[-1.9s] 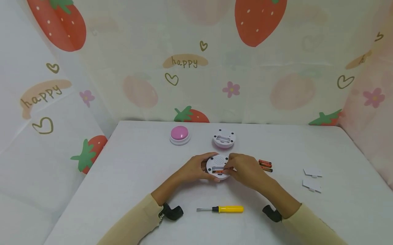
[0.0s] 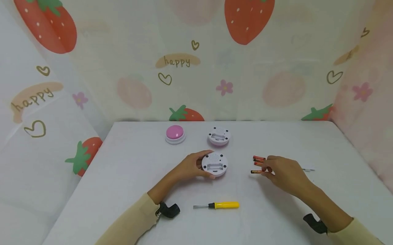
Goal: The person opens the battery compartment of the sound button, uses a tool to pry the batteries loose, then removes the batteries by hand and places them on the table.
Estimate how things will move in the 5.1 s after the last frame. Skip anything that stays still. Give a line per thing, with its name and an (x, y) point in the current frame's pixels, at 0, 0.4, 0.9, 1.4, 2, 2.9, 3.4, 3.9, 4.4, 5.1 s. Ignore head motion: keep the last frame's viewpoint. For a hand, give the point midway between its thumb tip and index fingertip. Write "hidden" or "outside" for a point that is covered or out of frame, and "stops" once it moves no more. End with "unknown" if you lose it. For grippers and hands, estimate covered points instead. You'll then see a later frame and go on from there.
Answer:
round white and pink sound button: (214, 164) (214, 165) (215, 164) (214, 164) (214, 165) (241, 140) (256, 134) (257, 138) stops
left hand: (210, 161) (211, 161) (211, 160) (210, 160) (209, 162) (234, 139) (246, 134) (247, 135) (247, 136) (203, 124)
right hand: (255, 172) (259, 171) (262, 170) (255, 168) (222, 168) (247, 138) (258, 133) (257, 136) (260, 134) (221, 122)

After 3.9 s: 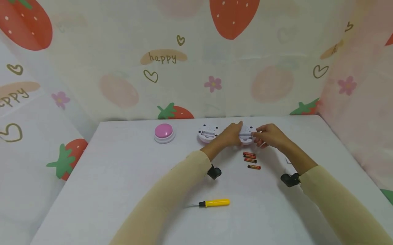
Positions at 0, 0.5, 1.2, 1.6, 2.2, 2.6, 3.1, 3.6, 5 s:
round white and pink sound button: (164, 132) (164, 132) (164, 132) (164, 132) (164, 130) (162, 131) (166, 132) (182, 153) (201, 168)
left hand: (237, 132) (237, 133) (192, 122) (164, 123) (165, 127) (165, 129) (169, 129) (182, 143) (192, 160)
right hand: (247, 132) (250, 130) (210, 119) (187, 125) (165, 132) (164, 133) (168, 133) (186, 142) (201, 159)

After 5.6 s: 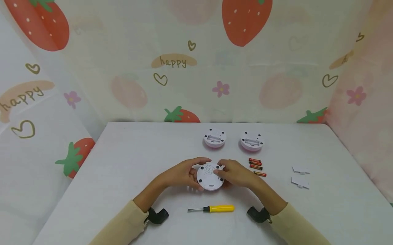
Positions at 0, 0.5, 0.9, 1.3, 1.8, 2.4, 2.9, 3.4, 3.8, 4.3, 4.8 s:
white battery cover: (211, 182) (211, 182) (211, 182) (209, 181) (209, 181) (208, 181) (208, 180) (207, 179) (207, 178) (207, 176) (209, 171)
right hand: (211, 168) (210, 165) (208, 175) (209, 179) (208, 179) (208, 180) (207, 176) (207, 179) (208, 178) (211, 177) (214, 174)

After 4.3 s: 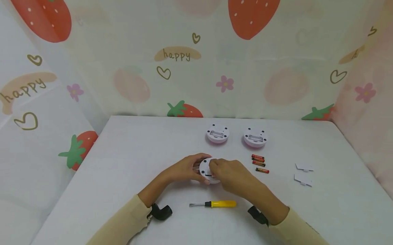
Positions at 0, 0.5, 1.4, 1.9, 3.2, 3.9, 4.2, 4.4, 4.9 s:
white battery cover: (209, 172) (212, 167) (262, 180) (291, 187) hidden (300, 193) (300, 193) (300, 193) hidden
yellow-handled screwdriver: (215, 203) (215, 203) (215, 203) (215, 203) (215, 203) (214, 204) (214, 204) (216, 202) (232, 172)
right hand: (213, 174) (216, 170) (263, 179) (287, 189) (242, 190) (215, 200) (215, 201) (217, 199) (230, 172)

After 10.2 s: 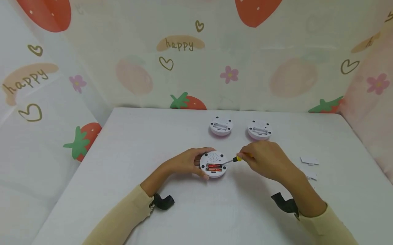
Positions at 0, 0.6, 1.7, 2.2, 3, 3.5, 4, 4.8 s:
yellow-handled screwdriver: (239, 159) (238, 157) (234, 161) (230, 164) (239, 164) (239, 164) (242, 166) (238, 186)
right hand: (234, 156) (233, 155) (228, 160) (226, 161) (234, 161) (234, 161) (237, 165) (234, 185)

